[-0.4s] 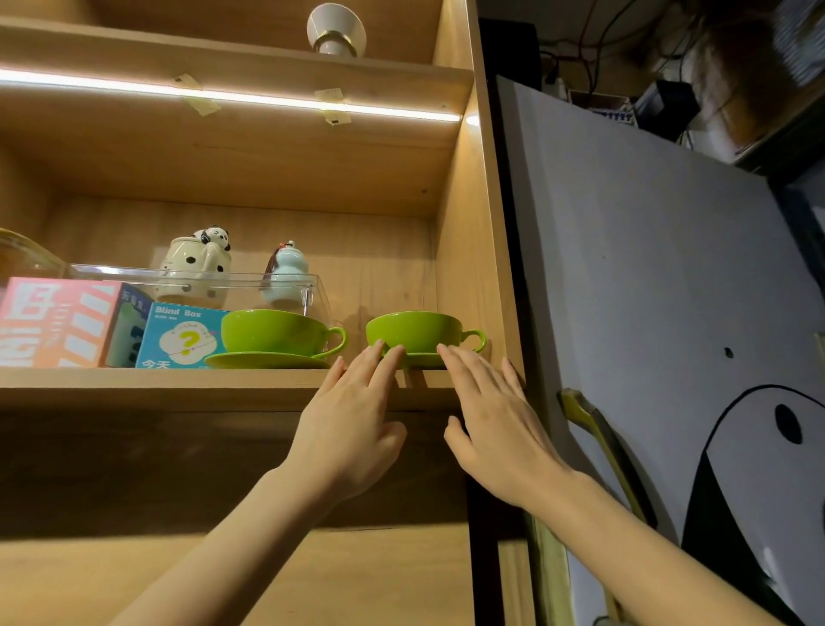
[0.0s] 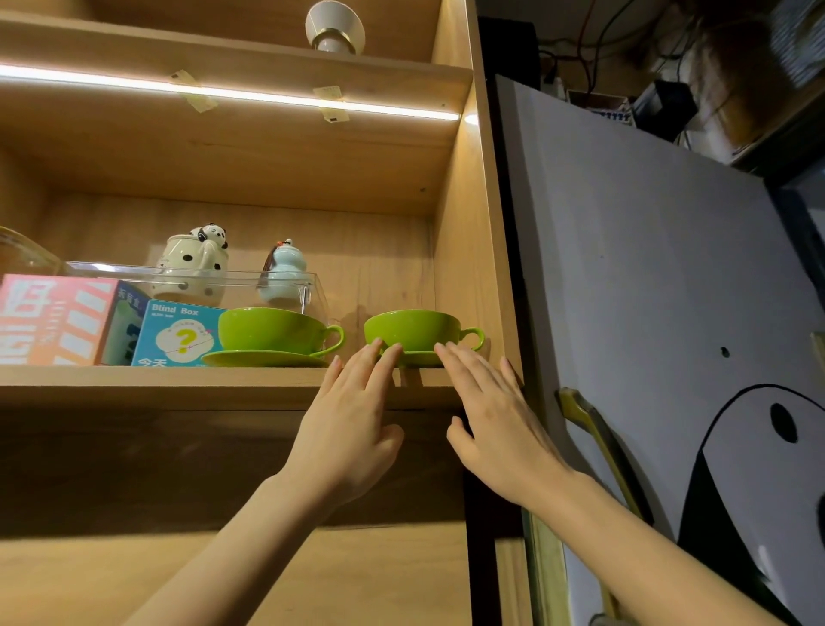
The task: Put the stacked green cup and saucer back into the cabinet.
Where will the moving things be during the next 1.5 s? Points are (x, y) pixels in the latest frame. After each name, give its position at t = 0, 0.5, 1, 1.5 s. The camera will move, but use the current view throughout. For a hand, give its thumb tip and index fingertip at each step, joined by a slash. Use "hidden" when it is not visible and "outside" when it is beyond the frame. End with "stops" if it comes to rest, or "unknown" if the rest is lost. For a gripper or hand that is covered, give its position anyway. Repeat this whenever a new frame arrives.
left hand: (399, 417)/(401, 327) (273, 394)/(232, 302) (282, 414)/(256, 327) (281, 409)/(266, 332)
right hand: (447, 406)/(433, 331) (413, 393)/(418, 312) (418, 403)/(419, 324) (424, 399)/(419, 323)

